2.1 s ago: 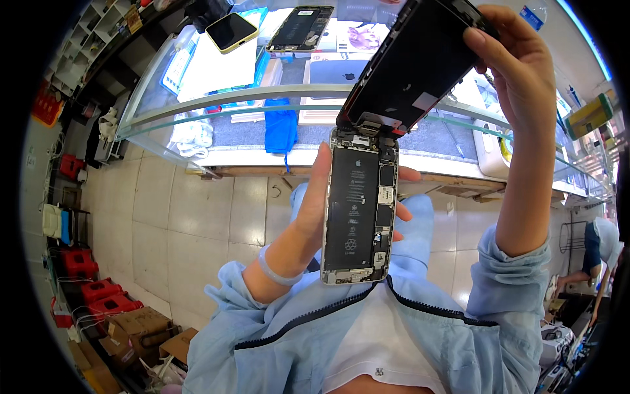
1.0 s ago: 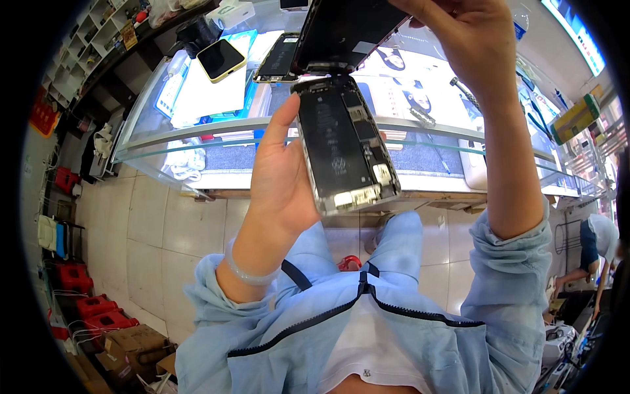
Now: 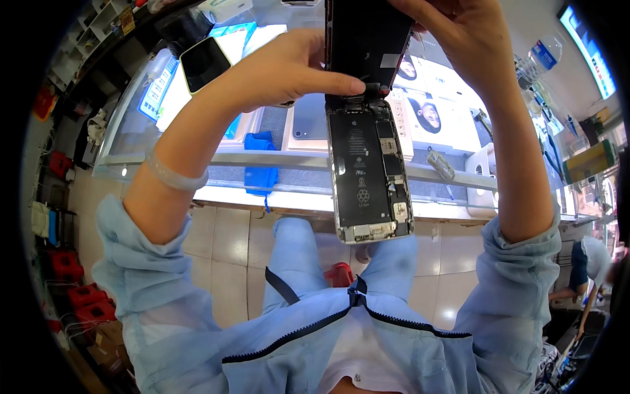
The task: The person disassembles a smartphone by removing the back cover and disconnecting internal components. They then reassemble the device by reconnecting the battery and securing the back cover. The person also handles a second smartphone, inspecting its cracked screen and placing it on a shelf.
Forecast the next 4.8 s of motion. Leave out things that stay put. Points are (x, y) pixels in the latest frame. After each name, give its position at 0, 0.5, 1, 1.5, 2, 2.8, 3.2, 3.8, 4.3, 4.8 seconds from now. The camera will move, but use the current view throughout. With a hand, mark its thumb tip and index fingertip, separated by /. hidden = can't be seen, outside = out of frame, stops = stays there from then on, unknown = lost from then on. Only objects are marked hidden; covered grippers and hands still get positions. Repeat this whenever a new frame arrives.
black phone screen assembly: (366, 41) (372, 41) (378, 38) (373, 38) (366, 47) (329, 29) (323, 25) (326, 27) (346, 38) (361, 48)
thin metal pry tool: hidden hidden hidden hidden hidden hidden hidden (533, 162) (524, 158) (502, 149)
left hand: (351, 89)/(345, 60) (345, 95)/(341, 81) (354, 93)/(347, 87) (357, 92)/(352, 85) (348, 93)/(341, 83) (331, 91)/(315, 72) (327, 91)/(307, 75) (328, 89)/(312, 73) (344, 93)/(334, 81) (348, 95)/(340, 87)
right hand: (396, 0)/outside (399, 124)/(388, 107) (399, 128)/(391, 115) (404, 106)/(402, 95) (465, 101)/(455, 96) (549, 151)/(548, 147) (566, 164)/(563, 166) (544, 178)/(545, 177) (564, 195)/(564, 187) (515, 161)/(526, 151)

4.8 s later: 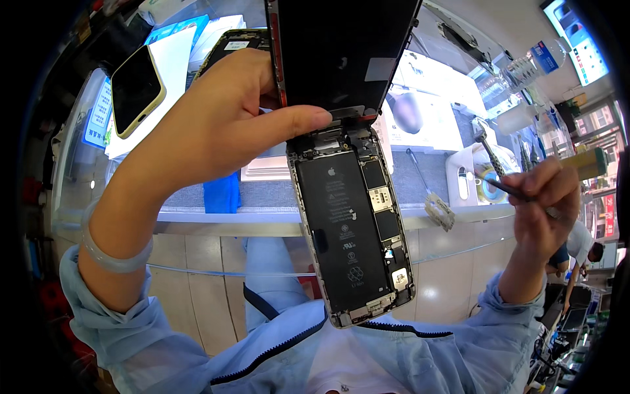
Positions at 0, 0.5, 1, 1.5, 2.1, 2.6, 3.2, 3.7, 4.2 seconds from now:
opened silver phone body with exposed battery: (350, 222) (350, 222) (350, 222) (350, 222) (350, 222) (361, 220) (378, 211) (376, 210) (387, 202)
black phone screen assembly: (340, 49) (358, 47) (355, 51) (346, 50) (350, 54) (341, 51) (336, 49) (329, 48) (342, 52)
thin metal pry tool: (517, 194) (458, 190) (453, 188) (433, 198) (445, 210) (404, 209) (452, 207) (462, 196) (437, 204)
left hand: (321, 125)/(308, 108) (319, 130)/(319, 99) (316, 130)/(317, 102) (320, 128)/(316, 97) (324, 131)/(317, 99) (333, 127)/(316, 108) (325, 123)/(316, 110) (326, 114)/(320, 103) (331, 118)/(319, 115)
right hand: (531, 214)/(543, 198) (450, 196)/(475, 194) (447, 197)/(477, 196) (436, 216)/(461, 233) (436, 208)/(461, 217) (415, 214)/(440, 240) (445, 195)/(461, 207) (445, 181)/(464, 190) (423, 185)/(446, 206)

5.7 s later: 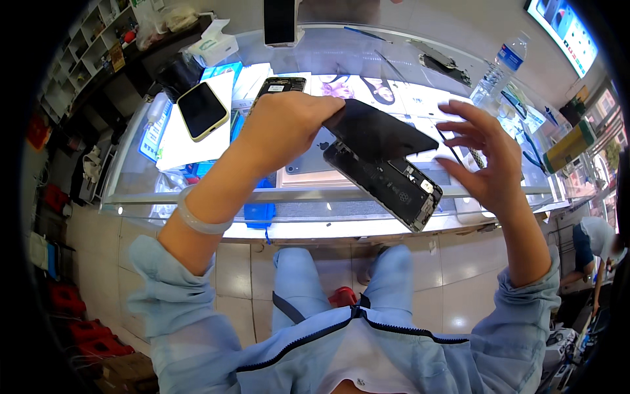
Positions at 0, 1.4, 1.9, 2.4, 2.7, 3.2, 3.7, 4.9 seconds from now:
opened silver phone body with exposed battery: (388, 185) hidden (329, 48) (335, 49) stops
black phone screen assembly: (379, 130) (512, 154) (508, 166) (516, 184) (528, 201) (529, 213) (532, 221) (538, 216)
left hand: (321, 117)/(339, 106) (337, 53)/(339, 52) (365, 64)/(366, 57) (381, 93)/(384, 93) (390, 101)/(393, 102) (391, 100)/(392, 98) (423, 105)/(425, 102) (434, 92)/(437, 86)
right hand: (445, 154)/(444, 123) (544, 193)/(543, 181) (537, 204)/(537, 192) (540, 221)/(540, 210) (546, 238)/(546, 229) (543, 248)/(544, 239) (544, 256)/(545, 250) (555, 256)/(556, 246)

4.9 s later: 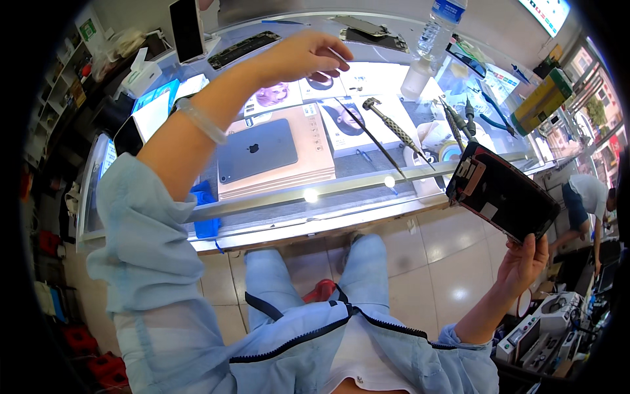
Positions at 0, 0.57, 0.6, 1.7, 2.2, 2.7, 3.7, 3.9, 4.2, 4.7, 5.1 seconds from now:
black phone screen assembly: (503, 192) (274, 139) (266, 140) (202, 114) (202, 114) (202, 114) (202, 114) (202, 114) (219, 132) (208, 88) (199, 97)
opened gold phone body with stickers: hidden (185, 134) (185, 134) (178, 155) (187, 171) (194, 196) stops
left hand: (339, 68)/(346, 60) (197, 152)/(180, 108) (199, 157)/(181, 109) (174, 151)/(174, 141) (170, 177)/(171, 132) (174, 203)/(165, 153) (167, 195)/(161, 153) (155, 156)/(150, 138) (152, 148)/(150, 136) (155, 153)/(152, 136) (166, 175)/(168, 139)
right hand: (532, 238)/(534, 226) (350, 158)/(336, 143) (330, 155)/(312, 142) (208, 189)/(189, 153) (203, 206)/(189, 154) (221, 210)/(194, 173) (224, 187)/(199, 163) (241, 165)/(218, 116) (255, 190)/(228, 131) (236, 74)/(220, 68) (229, 54)/(220, 44)

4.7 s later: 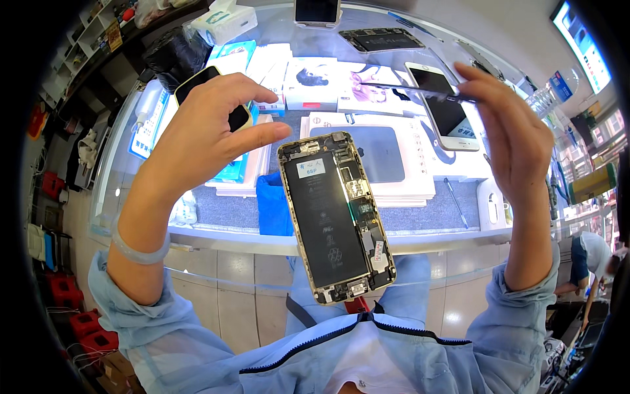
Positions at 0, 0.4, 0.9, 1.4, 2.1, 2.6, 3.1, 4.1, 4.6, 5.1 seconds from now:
black phone screen assembly: (423, 92) (441, 108) (344, 224) (344, 214) (353, 208) hidden hidden (381, 373) (373, 376) (365, 377)
opened gold phone body with stickers: (336, 217) (336, 217) (336, 217) (335, 249) (350, 224) (382, 122) (390, 112) (349, 336) (331, 341) (322, 339)
left hand: (278, 134)/(270, 106) (303, 177)/(308, 123) (306, 108)/(303, 129) (308, 161)/(309, 130) (292, 186)/(302, 134) (295, 98)/(298, 110) (268, 75)/(289, 90) outside/(336, 319) outside/(339, 318) outside/(330, 312)
right hand: (478, 105)/(464, 86) (540, 121)/(517, 86) (403, 274)/(404, 258) (382, 286)/(378, 277) (404, 310)/(369, 211) (487, 82)/(408, 79) (529, 101)/(435, 73) (409, 372)/(398, 368) (403, 374)/(388, 372) (407, 375)/(388, 373)

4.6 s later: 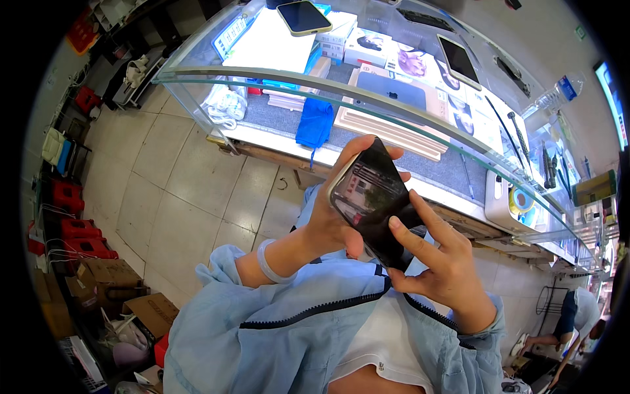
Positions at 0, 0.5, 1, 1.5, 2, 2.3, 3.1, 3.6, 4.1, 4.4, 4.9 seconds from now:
black phone screen assembly: (379, 202) (371, 202) (366, 204) (347, 182) (370, 204) (373, 211) (389, 167) (373, 205) (377, 219) (388, 218) (394, 213)
opened gold phone body with stickers: (344, 179) (337, 172) (334, 175) (310, 147) (375, 187) (375, 200) (427, 137) (376, 197) (379, 208) (383, 209) (396, 205)
left hand: (346, 263)/(362, 128) (341, 267)/(355, 127) (334, 280)/(365, 134) (359, 193)/(338, 121) (338, 192)/(343, 168) (348, 203)/(345, 187) (338, 172)/(362, 162) (365, 203)/(367, 179) (367, 208)/(368, 194) (377, 217)/(380, 202) (380, 218)/(386, 196)
right hand: (399, 266)/(390, 226) (404, 267)/(391, 224) (403, 269)/(388, 230) (375, 251)/(367, 201) (411, 224)/(415, 202) (412, 224)/(417, 205) (372, 218)/(384, 189) (402, 225)/(407, 212) (404, 232)/(408, 216) (401, 224)/(404, 206) (409, 222)/(413, 200)

